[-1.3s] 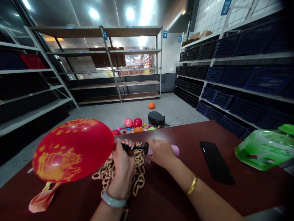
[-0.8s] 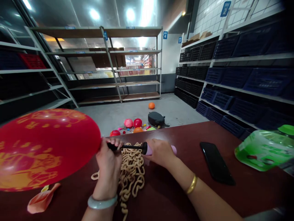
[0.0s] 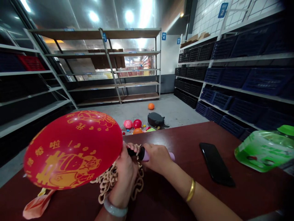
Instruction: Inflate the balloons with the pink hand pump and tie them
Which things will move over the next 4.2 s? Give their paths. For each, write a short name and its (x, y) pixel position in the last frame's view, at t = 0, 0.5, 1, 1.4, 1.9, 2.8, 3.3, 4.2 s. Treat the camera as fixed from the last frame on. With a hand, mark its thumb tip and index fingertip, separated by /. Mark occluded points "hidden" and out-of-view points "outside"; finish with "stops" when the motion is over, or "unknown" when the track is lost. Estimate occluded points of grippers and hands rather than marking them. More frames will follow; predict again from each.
red balloon with gold print: (73, 149) (33, 165) (85, 148) (48, 150) (42, 156) (21, 159) (88, 141) (39, 157)
pink hand pump: (153, 154) (155, 151) (155, 155) (152, 153) (158, 151) (156, 152) (154, 156) (157, 153)
left hand: (127, 140)/(129, 148) (96, 138)/(98, 146) (126, 141)/(130, 147) (113, 138)/(115, 146) (104, 138)/(108, 144) (95, 138)/(99, 145) (127, 141)/(131, 148) (107, 139)/(111, 146)
right hand: (140, 161)/(144, 150) (145, 157)/(149, 147) (145, 159)/(147, 150) (141, 160)/(146, 150) (146, 156)/(150, 147) (147, 156)/(151, 146) (143, 160)/(148, 150) (147, 156)/(151, 146)

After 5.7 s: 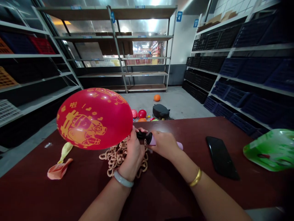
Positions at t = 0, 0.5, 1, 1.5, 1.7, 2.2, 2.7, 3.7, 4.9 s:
red balloon with gold print: (95, 118) (80, 127) (79, 115) (147, 107) (134, 111) (145, 101) (78, 94) (109, 105) (129, 108)
pink hand pump: (161, 141) (157, 142) (178, 135) (180, 141) stops
left hand: (135, 126)/(138, 132) (125, 125)/(128, 130) (124, 123)/(125, 128) (153, 133)/(151, 142) (157, 135)/(157, 146) (151, 131)/(151, 133) (107, 122)/(108, 123) (111, 122)/(111, 123) (130, 125)/(131, 126)
right hand: (147, 146)/(151, 134) (147, 146)/(144, 134) (166, 135)/(167, 128) (146, 140)/(144, 134) (150, 136)/(148, 135) (150, 124)/(150, 128) unknown

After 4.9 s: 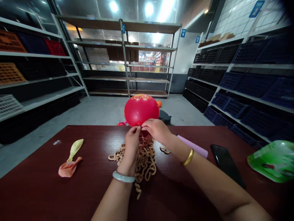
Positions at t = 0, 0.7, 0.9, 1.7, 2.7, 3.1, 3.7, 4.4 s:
red balloon with gold print: (142, 110) (149, 105) (152, 101) (148, 105) (147, 102) (141, 102) (145, 103) (138, 104)
tan curly balloon tie: hidden (146, 128) (148, 129) (149, 131) (157, 135) (156, 137) stops
left hand: (142, 127)/(142, 128) (151, 131)/(147, 132) (153, 133)/(150, 133) (150, 130)/(151, 129) (157, 134)/(157, 137) (158, 133)/(157, 139) (159, 133)/(159, 137) (157, 133)/(156, 139)
right hand: (142, 127)/(142, 128) (150, 131)/(148, 134) (149, 131)/(143, 133) (153, 136)/(150, 138) (160, 133)/(160, 133) stops

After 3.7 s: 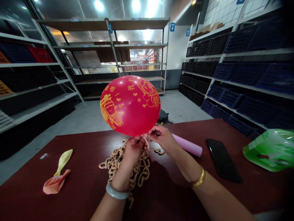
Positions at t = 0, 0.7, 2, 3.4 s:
red balloon with gold print: (130, 106) (122, 108) (128, 109) (136, 118)
tan curly balloon tie: (147, 141) (147, 141) (147, 140) (156, 135)
left hand: (148, 136)/(149, 140) (146, 136)/(146, 143) (149, 137)/(149, 143) (155, 138)/(155, 144)
right hand: (148, 136)/(149, 135) (148, 134)/(147, 135) (149, 136)/(147, 137) (159, 126)/(157, 128)

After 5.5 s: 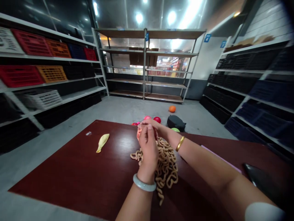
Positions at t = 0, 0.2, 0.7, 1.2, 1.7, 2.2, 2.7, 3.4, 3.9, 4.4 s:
pink hand pump: (218, 157) (218, 157) (218, 157) (206, 157) (198, 156) (201, 157) stops
peach balloon: (139, 131) (155, 127) (156, 131) (161, 132) (158, 132) (162, 132) (164, 136) (164, 133) (164, 135) (146, 124)
left hand: (150, 126)/(157, 130) (157, 125)/(167, 133) (156, 128)/(158, 126) (158, 129)/(163, 129) (156, 129)/(161, 129) (163, 129)/(165, 132) (173, 133)/(173, 137) (170, 131)/(171, 132) (174, 135)/(173, 137) (158, 128)/(157, 127)
right hand: (142, 127)/(144, 128) (156, 124)/(156, 124) (183, 137)/(183, 134) (198, 161)/(199, 153) (187, 162)/(190, 154) (188, 162)/(190, 154) (189, 163)/(189, 154) (188, 162)/(187, 153) (188, 162)/(189, 153) (192, 164)/(190, 155)

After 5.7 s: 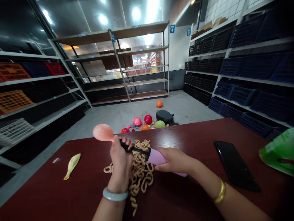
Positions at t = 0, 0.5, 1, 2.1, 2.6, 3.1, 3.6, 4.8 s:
pink hand pump: (161, 160) (162, 157) (164, 154) (162, 160) (165, 159) (163, 161) (166, 156) (170, 152)
peach balloon: (103, 133) (108, 135) (119, 136) (115, 141) (78, 146) (114, 143) (71, 147) (85, 148)
left hand: (121, 135)/(121, 140) (126, 136)/(126, 141) (133, 136)/(135, 147) (131, 138)/(133, 151) (102, 138)/(100, 150) (133, 138)/(134, 152) (103, 137)/(101, 150) (114, 137)/(114, 150)
right hand: (157, 170)/(157, 158) (157, 166)/(160, 155) (158, 163)/(162, 152) (155, 170)/(159, 158) (163, 170)/(163, 156) (156, 171)/(159, 158) (164, 165)/(163, 153) (164, 158)/(165, 150)

